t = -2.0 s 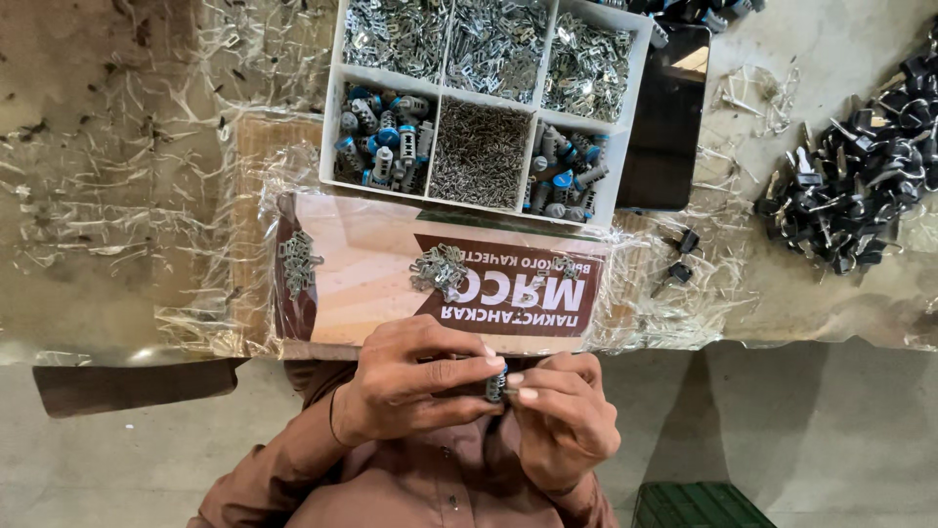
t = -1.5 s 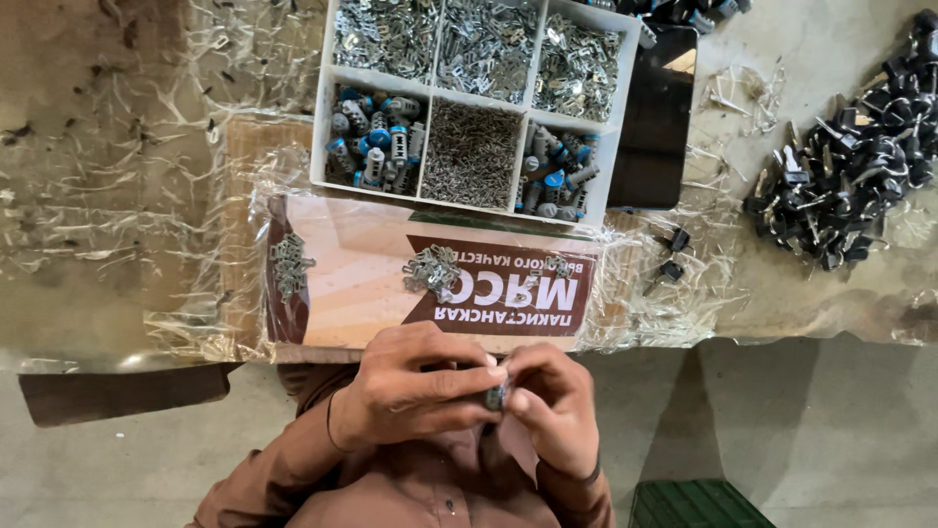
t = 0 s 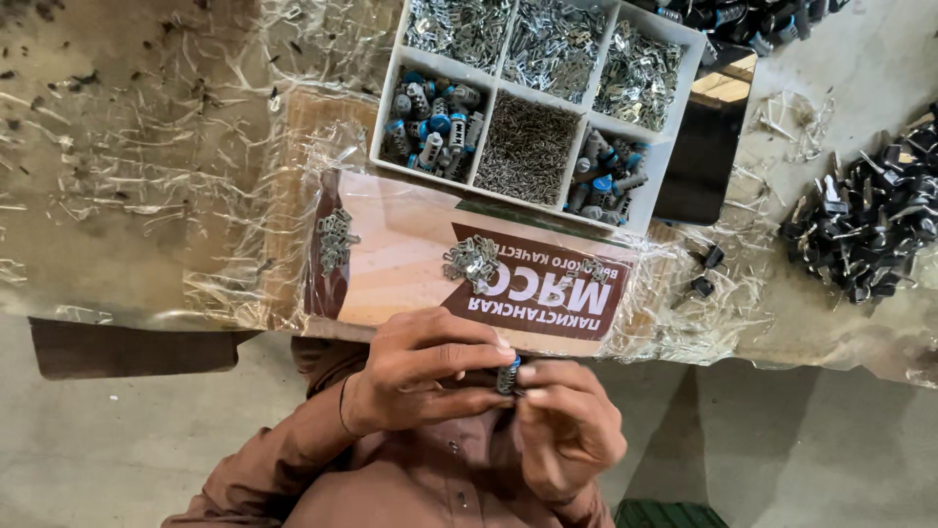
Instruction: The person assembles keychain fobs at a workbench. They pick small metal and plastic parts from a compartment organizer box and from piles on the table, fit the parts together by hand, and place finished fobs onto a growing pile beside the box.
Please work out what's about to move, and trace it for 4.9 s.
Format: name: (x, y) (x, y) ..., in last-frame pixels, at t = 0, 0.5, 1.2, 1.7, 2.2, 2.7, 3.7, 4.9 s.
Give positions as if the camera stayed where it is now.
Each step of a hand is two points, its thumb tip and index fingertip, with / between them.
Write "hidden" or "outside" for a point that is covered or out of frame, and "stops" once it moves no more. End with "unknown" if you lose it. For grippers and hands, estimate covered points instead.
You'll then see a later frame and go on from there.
grey lock cylinder with blue cap: (507, 375) (498, 383) (289, 330) (418, 352) (448, 356) (511, 362) (584, 346) (562, 359)
black-headed keys on a ring: (706, 271) (706, 271) (706, 271) (706, 271) (706, 271) (706, 271) (706, 271) (590, 356)
left hand: (497, 398)/(505, 352) (484, 404)/(491, 367) (302, 353)/(268, 307) (411, 376)/(400, 328) (442, 377)/(442, 331) (512, 387)/(511, 344) (564, 351)/(594, 338) (548, 359)/(570, 345)
right hand: (528, 394)/(538, 388) (511, 397)/(519, 369) (411, 329)/(393, 323) (443, 366)/(451, 361) (478, 362)/(490, 370) (526, 375)/(534, 342) (684, 327)/(680, 322) (608, 374)/(621, 364)

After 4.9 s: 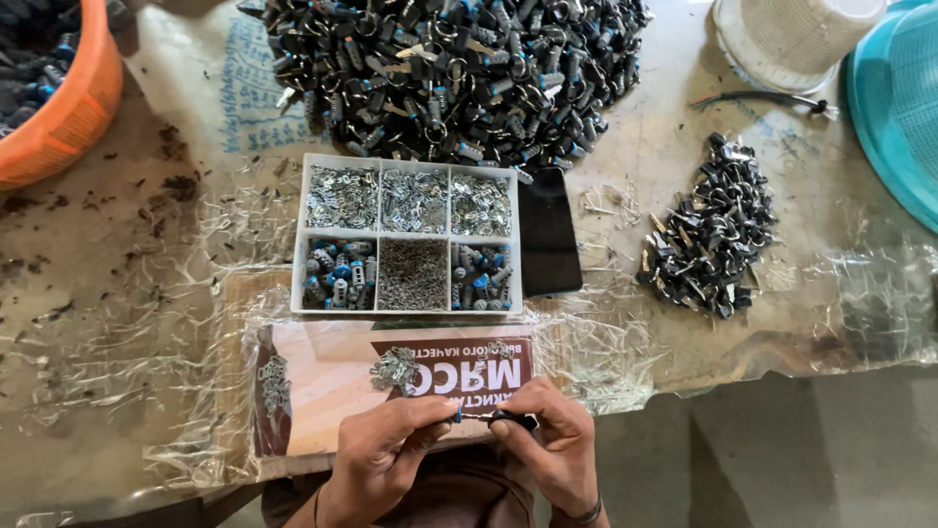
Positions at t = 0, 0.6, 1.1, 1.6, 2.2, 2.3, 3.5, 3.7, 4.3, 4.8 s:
grey lock cylinder with blue cap: (447, 418) (414, 419) (371, 420) (371, 426) (343, 401) (360, 402) (382, 428) (378, 422) (371, 418) (381, 438)
black-headed keys on a ring: (509, 421) (465, 408) (428, 408) (418, 421) (463, 407) (464, 398) (418, 383) (418, 383) (429, 407) (426, 431)
left hand: (440, 423)/(447, 405) (409, 433)/(400, 408) (369, 432)/(361, 407) (366, 438)/(367, 413) (346, 412)/(343, 388) (368, 411)/(362, 385) (374, 446)/(378, 406) (371, 435)/(376, 410) (374, 428)/(368, 402) (380, 450)/(383, 423)
right hand: (496, 423)/(501, 411) (447, 415)/(444, 395) (402, 417)/(404, 399) (392, 425)/(395, 407) (466, 398)/(472, 385) (447, 393)/(453, 383) (409, 437)/(395, 421) (434, 397)/(451, 376) (423, 414)/(434, 396) (421, 438)/(426, 418)

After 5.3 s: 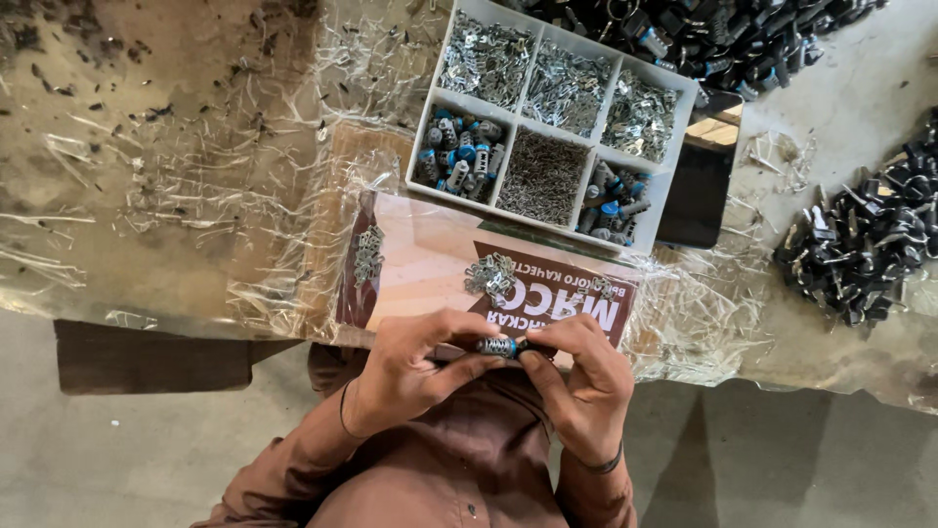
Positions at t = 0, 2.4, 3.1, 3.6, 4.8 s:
grey lock cylinder with blue cap: (498, 346) (616, 237) (591, 304) (573, 295) (635, 267)
black-headed keys on a ring: (533, 348) (650, 252) (625, 329) (610, 323) (663, 286)
right hand: (526, 355)/(535, 336) (627, 251)/(650, 243) (604, 316)/(626, 312) (587, 308)/(608, 303) (647, 279)/(668, 272)

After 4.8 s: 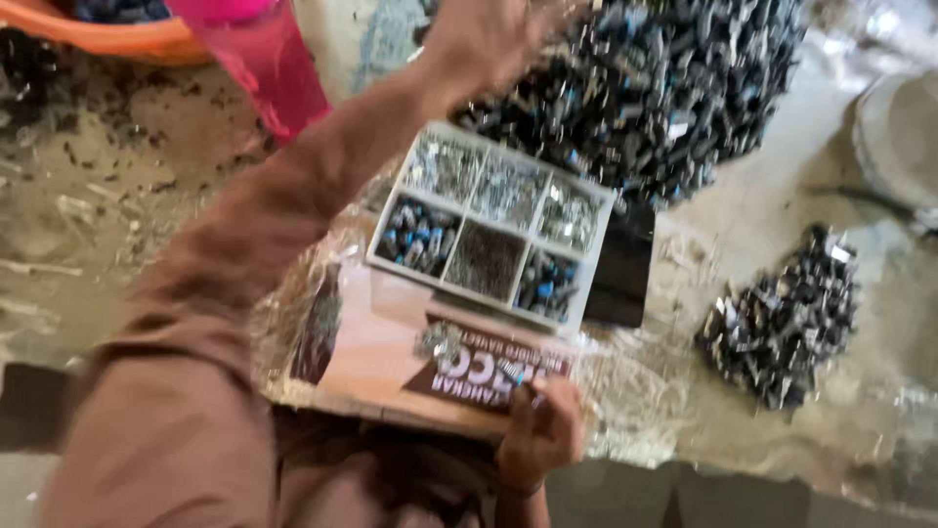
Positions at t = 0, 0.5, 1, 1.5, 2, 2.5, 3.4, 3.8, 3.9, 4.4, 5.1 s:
grey lock cylinder with blue cap: (511, 374) (478, 432) (393, 367) (422, 403) (415, 416) (412, 401) (406, 418) (343, 387) (368, 392) (410, 410) (386, 388)
black-headed keys on a ring: (535, 395) (502, 459) (490, 428) (471, 418) (421, 418) (419, 409) (402, 415) (459, 417) (454, 407) (426, 374) (426, 374)
left hand: (577, 100)/(566, 45) (461, 451)/(483, 427) (391, 376)/(399, 350) (420, 415)/(430, 387) (412, 424)/(423, 401) (399, 414)/(411, 385) (385, 430)/(400, 402) (345, 389)/(345, 368) (369, 404)/(371, 381) (407, 428)/(412, 384) (381, 405)/(387, 364)
right hand: (523, 386)/(539, 381) (490, 440)/(508, 428) (503, 419)/(513, 409) (480, 423)/(493, 409) (444, 415)/(454, 405) (445, 400)/(446, 388) (426, 425)/(438, 412) (478, 417)/(487, 407) (464, 407)/(472, 399) (435, 438)/(446, 412) (430, 423)/(439, 410)

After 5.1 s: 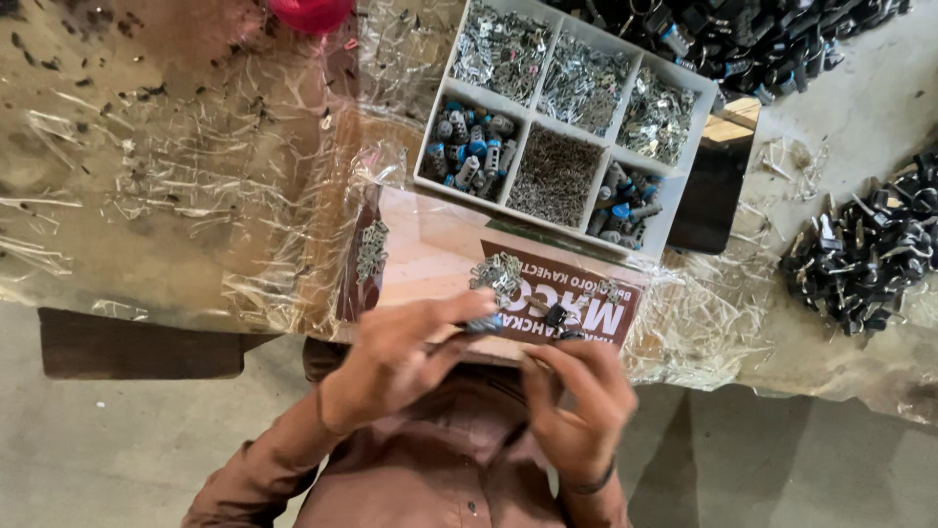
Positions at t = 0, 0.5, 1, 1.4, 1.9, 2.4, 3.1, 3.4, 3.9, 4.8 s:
grey lock cylinder with blue cap: (482, 323) (464, 314) (507, 346) (514, 356) (510, 350) (506, 344) (489, 354) (601, 290) hidden hidden
black-headed keys on a ring: (561, 324) (561, 324) (561, 324) (561, 324) (561, 324) (585, 356) (517, 345) (626, 293) hidden hidden
left hand: (474, 339)/(486, 299) (458, 328)/(465, 289) (494, 365)/(510, 325) (492, 363)/(507, 336) (487, 359)/(509, 337) (494, 355)/(511, 328) (481, 369)/(489, 340) (474, 373)/(453, 323) (484, 174)/(486, 152) (567, 221)/(598, 152)
right hand: (524, 355)/(536, 343) (490, 355)/(517, 312) (536, 385)/(545, 378) (519, 372)/(537, 372) (534, 364)/(563, 360) (564, 361)/(582, 347) (519, 368)/(531, 345) (619, 322)/(616, 298) (575, 334)/(577, 304) (582, 216)/(587, 206)

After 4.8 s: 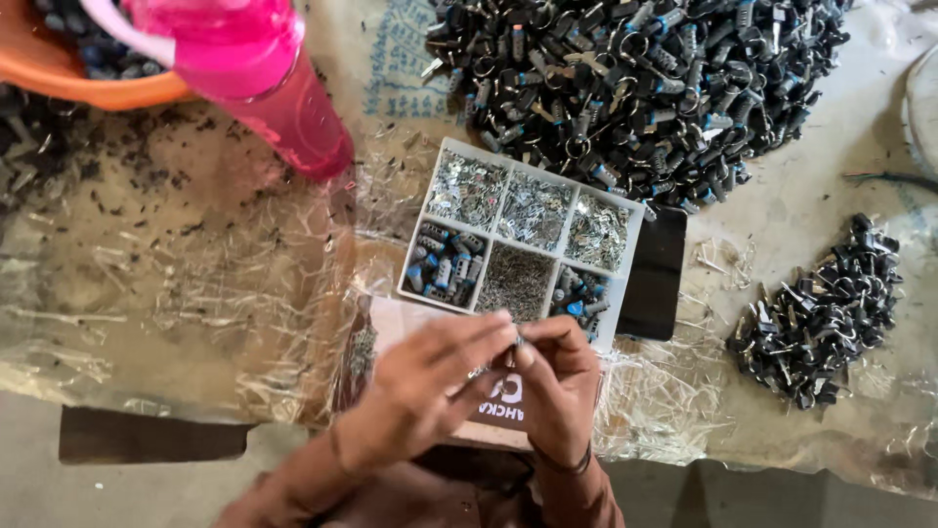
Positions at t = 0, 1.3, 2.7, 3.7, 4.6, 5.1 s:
grey lock cylinder with blue cap: (510, 345) (500, 268) (507, 273) (506, 275) (502, 261) (503, 263)
left hand: (495, 370)/(509, 326) (493, 293)/(503, 250) (495, 282)/(514, 250) (499, 282)/(514, 249) (495, 279)/(504, 240) (494, 272)/(504, 237)
right hand: (519, 351)/(525, 340) (512, 255)/(526, 244) (516, 279)/(522, 268) (514, 287)/(519, 271) (530, 264)/(535, 255) (513, 264)/(519, 257)

